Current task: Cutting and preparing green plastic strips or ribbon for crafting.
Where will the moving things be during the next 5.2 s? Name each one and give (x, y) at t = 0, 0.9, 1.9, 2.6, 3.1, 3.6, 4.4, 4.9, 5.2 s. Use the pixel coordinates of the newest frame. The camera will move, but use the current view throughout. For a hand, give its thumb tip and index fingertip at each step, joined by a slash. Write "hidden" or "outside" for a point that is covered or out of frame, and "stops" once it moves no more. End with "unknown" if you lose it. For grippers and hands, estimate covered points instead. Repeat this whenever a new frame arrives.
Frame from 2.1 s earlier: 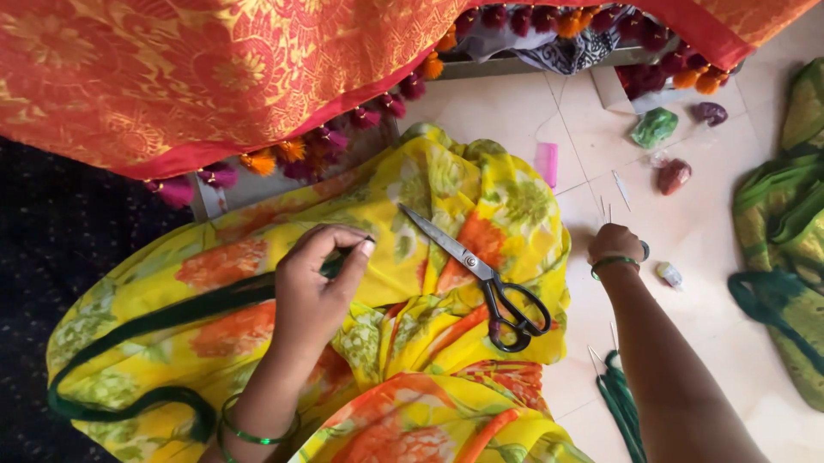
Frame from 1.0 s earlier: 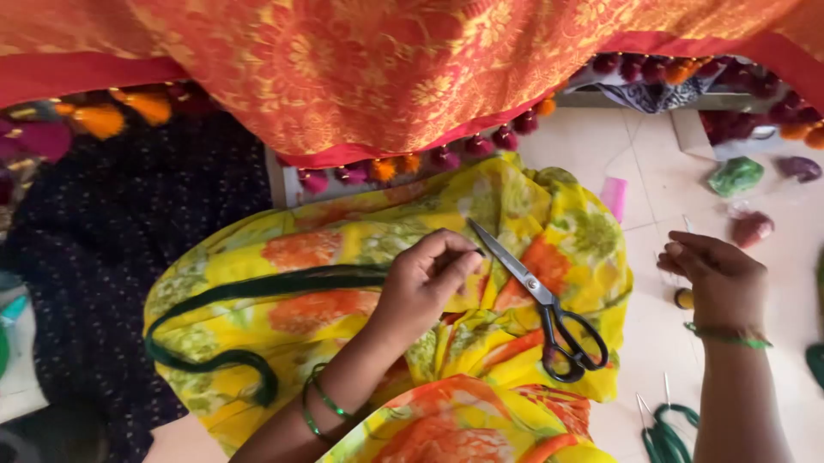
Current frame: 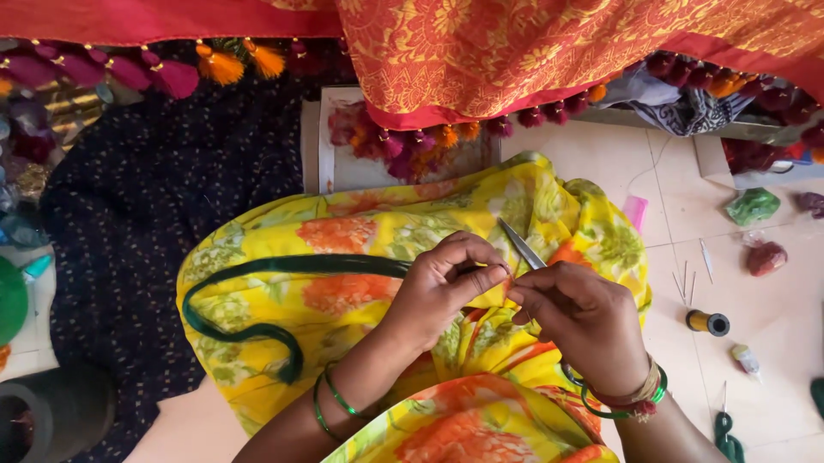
dark green thread bundle: (251, 266) (256, 266) (288, 258) (339, 262) (317, 267) (329, 260) (329, 267) (351, 235) (357, 237)
left hand: (499, 276)/(497, 270) (512, 294)/(508, 290) (518, 291)/(514, 279) (505, 299)/(532, 280) (504, 304)/(530, 287) (507, 303)/(527, 289) (517, 304)/(494, 292) (505, 299)/(499, 294) (492, 275)/(491, 273)
right hand: (520, 300)/(519, 288) (529, 295)/(529, 280) (562, 266)/(562, 261) (589, 287)/(572, 272) (622, 298)/(600, 285) (541, 325)/(540, 309) (553, 296)/(549, 288) (520, 283)/(520, 282) (508, 284)/(517, 289)

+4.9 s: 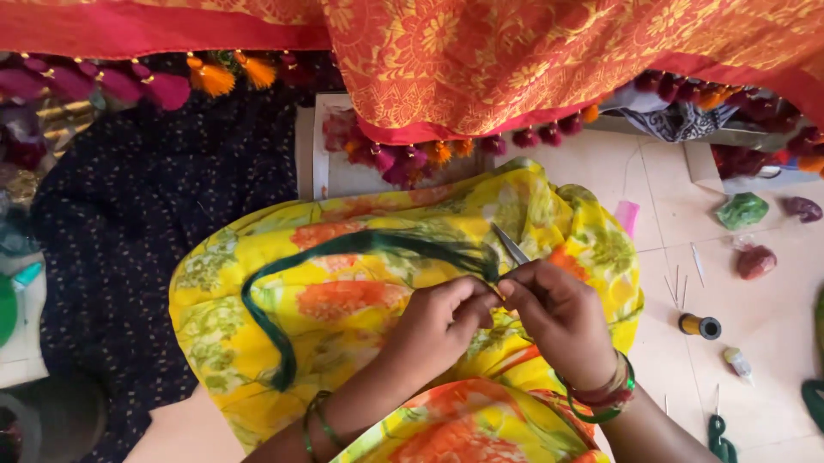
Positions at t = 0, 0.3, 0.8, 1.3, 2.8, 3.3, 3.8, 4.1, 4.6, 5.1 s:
dark green thread bundle: (337, 246) (340, 248) (388, 267) hidden hidden outside outside outside stops
sewing needle: hidden hidden hidden (431, 286) hidden hidden (736, 412) (744, 405) stops
pink plastic comb: (626, 217) (626, 217) (626, 217) (626, 217) (626, 217) (626, 217) (626, 217) (626, 217) (693, 231) (697, 236)
left hand: (494, 305)/(488, 301) (480, 282)/(479, 280) (348, 177)/(349, 177) (409, 256)/(397, 246) (452, 272)/(441, 290) (397, 219)/(399, 224) (373, 246)/(371, 244) (371, 248)/(371, 246) (418, 338)/(401, 340) (422, 320)/(396, 329)
right hand: (509, 289)/(509, 289) (497, 290)/(506, 295) (487, 448)/(486, 437) (802, 196)/(782, 205) unknown

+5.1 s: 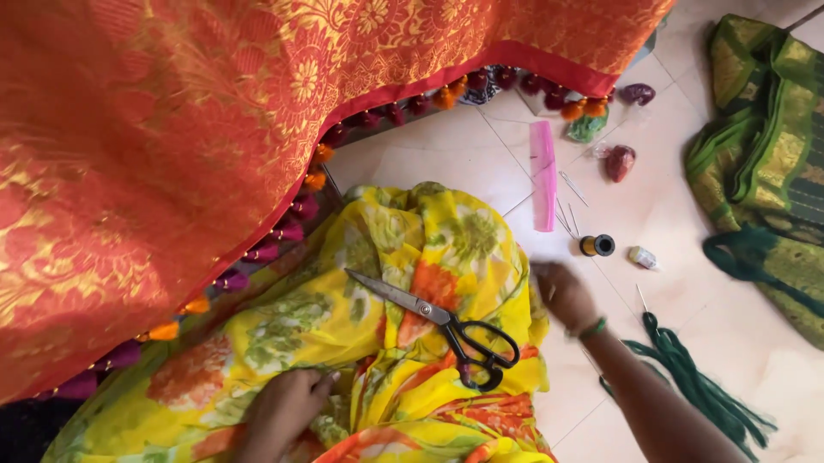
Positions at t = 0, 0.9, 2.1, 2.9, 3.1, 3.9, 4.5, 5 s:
bright green thread skein: (587, 126) (457, 249) (282, 335) (290, 346) (272, 352) (263, 352) (309, 285) (344, 307)
small clear plastic bag: (587, 126) (451, 241) (264, 342) (252, 346) (233, 353) (226, 372) (188, 408) outside
left hand: (335, 377)/(316, 399) (381, 323)/(385, 296) (309, 317)/(294, 300) (296, 326)/(297, 313) (285, 332)/(282, 313) (277, 350)/(249, 340) (227, 359)/(234, 346) outside
right hand: (542, 280)/(533, 268) (503, 221)/(511, 208) (311, 305)/(312, 299) (315, 258)/(308, 251) (316, 277)/(312, 264) (322, 321)/(316, 304) (358, 261)/(342, 244) (468, 199)/(456, 198)

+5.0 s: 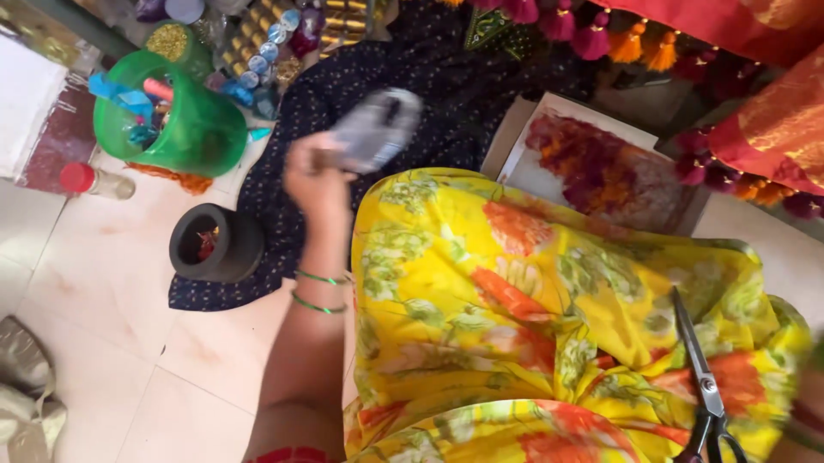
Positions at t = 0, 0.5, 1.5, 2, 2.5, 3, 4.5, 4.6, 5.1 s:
bright green thread skein: (757, 321) (806, 380) (614, 290) (619, 271) (627, 289) (628, 288) (628, 244) (601, 233) (519, 264)
small clear plastic bag: (376, 131) (292, 138) (302, 134) stops
left hand: (331, 147)/(334, 145) (303, 167)/(281, 162) (613, 271)/(637, 256) (626, 304)/(618, 279) (609, 279)/(620, 274) (600, 265)/(613, 260) (633, 222)/(689, 194) (572, 214)/(633, 169) (326, 239)/(329, 203)
right hand: (819, 352)/(807, 337) (763, 331)/(762, 298) (708, 326)/(708, 305) (656, 311)/(671, 290) (678, 310)/(686, 284) (668, 316)/(674, 292) (642, 291)/(623, 264) (660, 290)/(632, 282) (686, 295)/(673, 319)

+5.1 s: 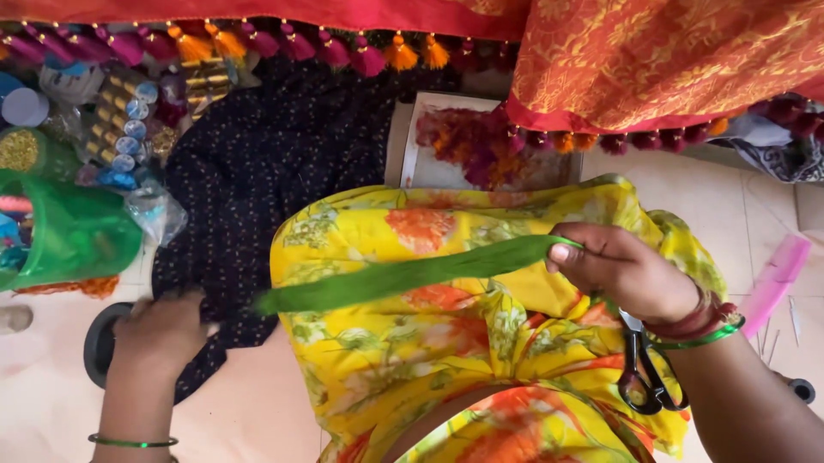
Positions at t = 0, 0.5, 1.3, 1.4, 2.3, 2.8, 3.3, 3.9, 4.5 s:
bright green thread skein: (418, 273) (613, 298) (670, 287) (673, 288) (638, 269) (633, 247) (583, 225) (607, 219) (616, 218)
pink plastic comb: (774, 283) (774, 283) (789, 259) (815, 253) (790, 277) (742, 303) (760, 269) stops
left hand: (233, 315)/(224, 277) (543, 332)/(531, 312) (614, 302)/(589, 299) (623, 296)/(597, 293) (569, 271)/(540, 269) (572, 221)/(546, 238) (592, 195)/(559, 185) (606, 203)/(594, 188) (576, 212)/(562, 197)
right hand: (559, 250)/(558, 273) (724, 298)/(704, 320) (728, 292)/(753, 297) (736, 308)/(747, 307) (761, 331)/(765, 332) (746, 309)/(753, 302) (610, 229)/(612, 214) (630, 224)/(624, 185) (689, 232)/(676, 222)

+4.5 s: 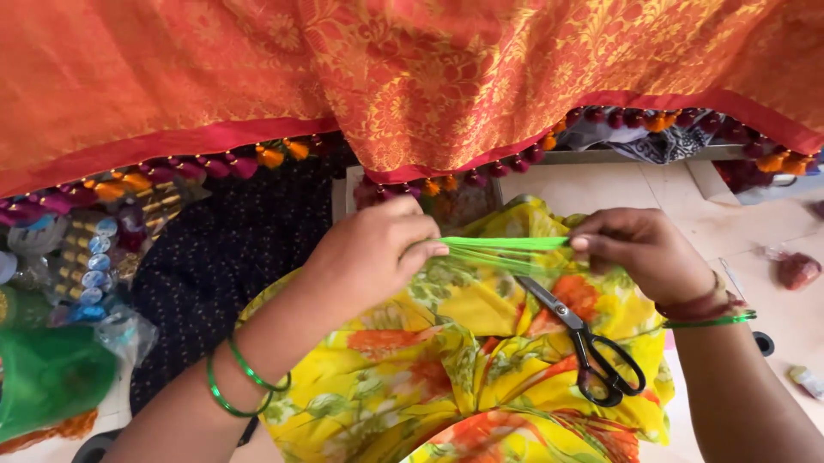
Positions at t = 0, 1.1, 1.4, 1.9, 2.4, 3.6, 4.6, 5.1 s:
bright green thread skein: (500, 248) (465, 235) (462, 233) (461, 225) (463, 223) (398, 334) (387, 333) (421, 285)
left hand: (443, 256)/(433, 246) (485, 236)/(475, 230) (472, 216)/(466, 213) (469, 218)/(461, 214) (453, 218)/(444, 212) (346, 349)/(355, 355) (369, 331)/(361, 326) (410, 306)/(419, 303)
right hand: (575, 244)/(567, 237) (490, 255)/(488, 216) (478, 239)/(471, 219) (459, 245)/(455, 214) (494, 231)/(490, 223) (464, 240)/(462, 238) (405, 292)/(397, 285) (468, 281)/(461, 275)

